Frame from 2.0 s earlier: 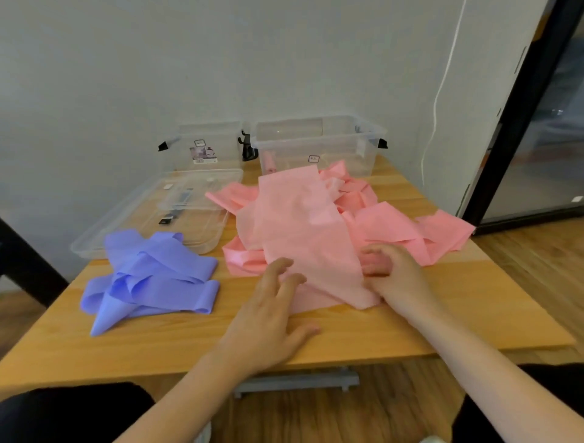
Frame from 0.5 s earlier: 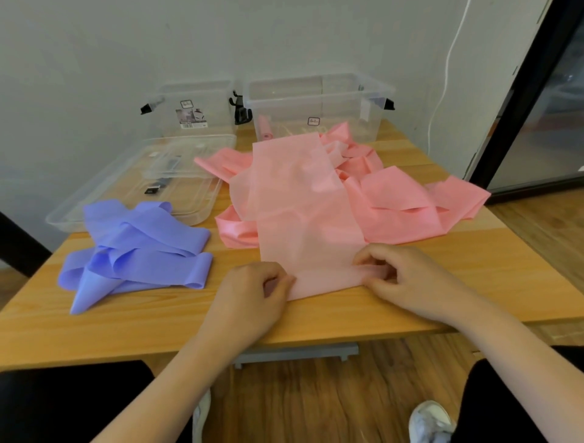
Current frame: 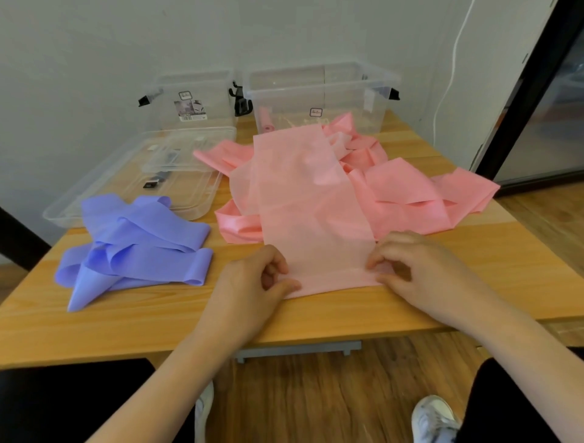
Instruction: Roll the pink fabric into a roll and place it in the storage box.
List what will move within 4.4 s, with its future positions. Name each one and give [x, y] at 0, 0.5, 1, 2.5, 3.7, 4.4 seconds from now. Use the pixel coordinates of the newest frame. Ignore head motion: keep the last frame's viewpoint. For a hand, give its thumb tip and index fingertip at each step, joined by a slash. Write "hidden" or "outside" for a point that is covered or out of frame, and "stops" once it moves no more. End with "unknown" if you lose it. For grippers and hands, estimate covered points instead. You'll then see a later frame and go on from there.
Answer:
left hand: [299, 281]/[287, 276] [309, 284]/[302, 286] [301, 292]/[296, 287] [287, 282]/[281, 278] [288, 286]/[281, 278] [286, 281]/[279, 276]
right hand: [372, 277]/[361, 271] [370, 272]/[366, 277] [371, 283]/[371, 278] [361, 271]/[363, 263] [360, 276]/[358, 267] [353, 270]/[352, 266]

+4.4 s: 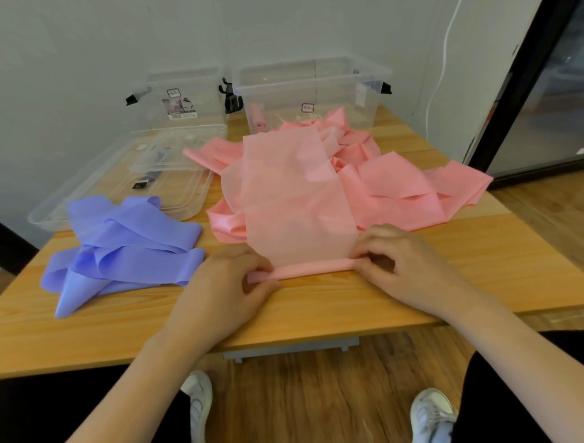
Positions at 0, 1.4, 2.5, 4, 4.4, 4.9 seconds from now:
light pink fabric strip: [296, 207] [301, 211] [302, 213] stops
left hand: [281, 280]/[273, 275] [272, 271]/[275, 269] [279, 276]/[279, 274] [266, 270]/[276, 263] [263, 260]/[270, 263] [278, 272]/[280, 270]
right hand: [348, 266]/[348, 262] [360, 258]/[353, 261] [354, 266]/[352, 262] [362, 259]/[357, 257] [359, 253]/[358, 254] [359, 261]/[353, 259]

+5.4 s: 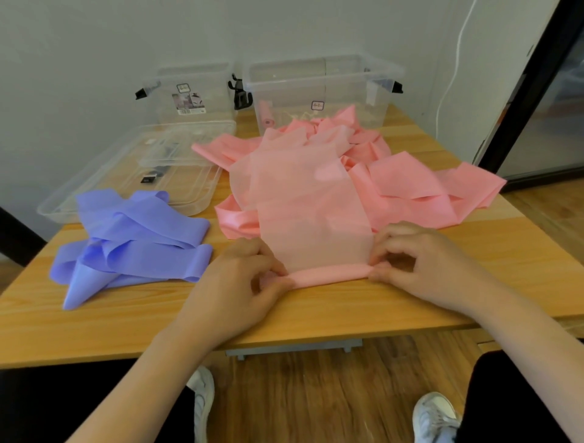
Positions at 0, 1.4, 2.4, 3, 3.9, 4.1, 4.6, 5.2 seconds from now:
light pink fabric strip: [312, 221] [314, 217] [312, 226] [310, 224] [308, 228] [308, 228] [310, 231] [310, 234]
left hand: [293, 278]/[288, 275] [264, 263]/[270, 250] [275, 274]/[283, 273] [283, 270]/[281, 270] [278, 266]/[284, 262] [288, 274]/[284, 276] [279, 273]/[286, 270] [280, 273]/[292, 267]
right hand: [365, 275]/[367, 269] [383, 263]/[374, 242] [372, 261]/[368, 263] [361, 263]/[367, 261] [360, 257]/[349, 259] [357, 261]/[361, 258] [355, 261]/[350, 270] [357, 260]/[348, 264]

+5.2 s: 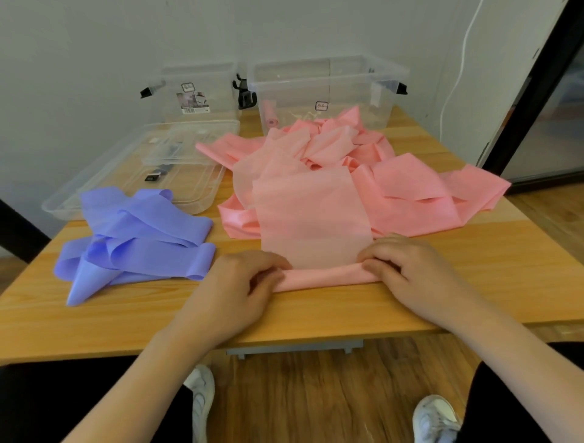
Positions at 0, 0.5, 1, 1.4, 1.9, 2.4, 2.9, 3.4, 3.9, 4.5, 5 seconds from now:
light pink fabric strip: [313, 234] [312, 231] [313, 237] [315, 237] [314, 234] [313, 237] [317, 235] [318, 251] [315, 244] [304, 245] [309, 246]
left hand: [283, 273]/[294, 267] [284, 279]/[295, 269] [296, 289]/[295, 281] [291, 275]/[303, 269] [282, 268]/[295, 255] [292, 270]/[285, 272] [282, 271]/[284, 262] [281, 271]/[285, 276] [293, 283]/[297, 278] [293, 301]/[298, 298] [295, 317]/[297, 309]
right hand: [360, 261]/[351, 265] [359, 274]/[356, 268] [350, 286]/[362, 275] [355, 269]/[362, 267] [360, 262]/[357, 256] [359, 270]/[359, 268] [361, 264]/[369, 256] [363, 269]/[365, 269] [361, 272]/[357, 271] [368, 299]/[364, 288] [374, 308]/[378, 305]

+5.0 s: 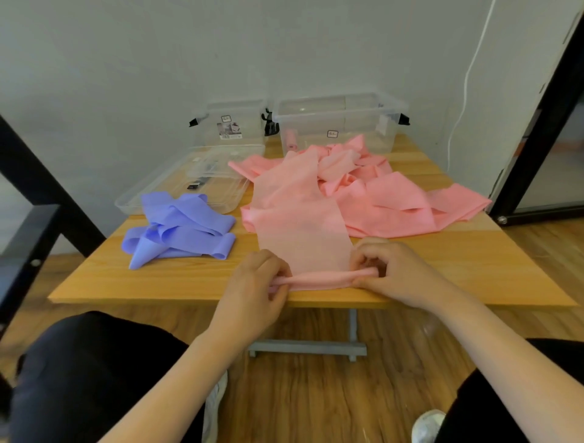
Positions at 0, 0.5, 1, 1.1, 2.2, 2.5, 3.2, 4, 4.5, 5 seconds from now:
light pink fabric strip: [301, 232] [302, 234] [303, 231] [303, 229] [300, 222] [299, 222] [302, 220] [307, 221] stops
left hand: [287, 284]/[289, 279] [284, 280]/[286, 273] [285, 279]/[288, 280] [278, 276]/[286, 265] [282, 267]/[288, 258] [282, 273]/[281, 270] [282, 273]/[288, 267] [290, 280]/[290, 271] [292, 278]/[292, 276] [297, 271]/[291, 229]
right hand: [350, 284]/[349, 277] [344, 272]/[342, 265] [350, 264]/[342, 269] [344, 264]/[344, 261] [339, 261]/[342, 262] [337, 280]/[334, 267] [342, 273]/[339, 268] [346, 269]/[343, 259] [343, 264]/[340, 263] [349, 241]/[339, 231]

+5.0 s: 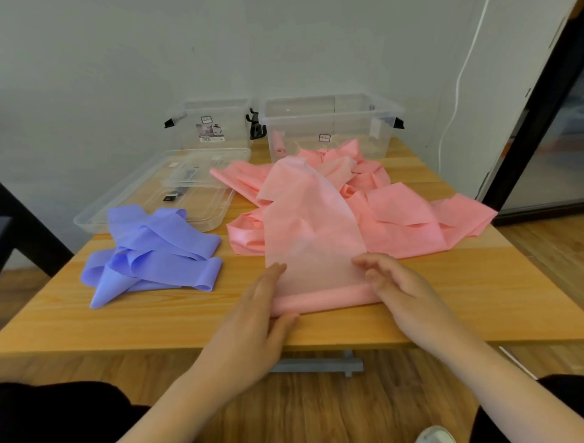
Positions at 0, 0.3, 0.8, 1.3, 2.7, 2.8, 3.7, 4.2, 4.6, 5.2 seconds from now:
light pink fabric strip: [314, 245] [313, 245] [316, 248] [314, 252] [319, 257] [317, 256] [320, 257] [319, 256] [325, 254] [325, 256]
left hand: [299, 309]/[293, 259] [287, 308]/[300, 291] [295, 317]/[294, 305] [288, 300]/[297, 292] [300, 304]/[309, 303] [307, 313]/[311, 307] [276, 234]/[271, 229] [266, 206]/[256, 183] [319, 320]/[324, 300] [317, 321]/[316, 299]
right hand: [359, 271]/[349, 260] [357, 295]/[348, 283] [359, 303]/[360, 297] [357, 306]/[353, 295] [360, 302]/[351, 301] [360, 296]/[348, 296] [368, 315]/[361, 302] [366, 310]/[357, 300] [370, 309]/[353, 286] [374, 295]/[369, 292]

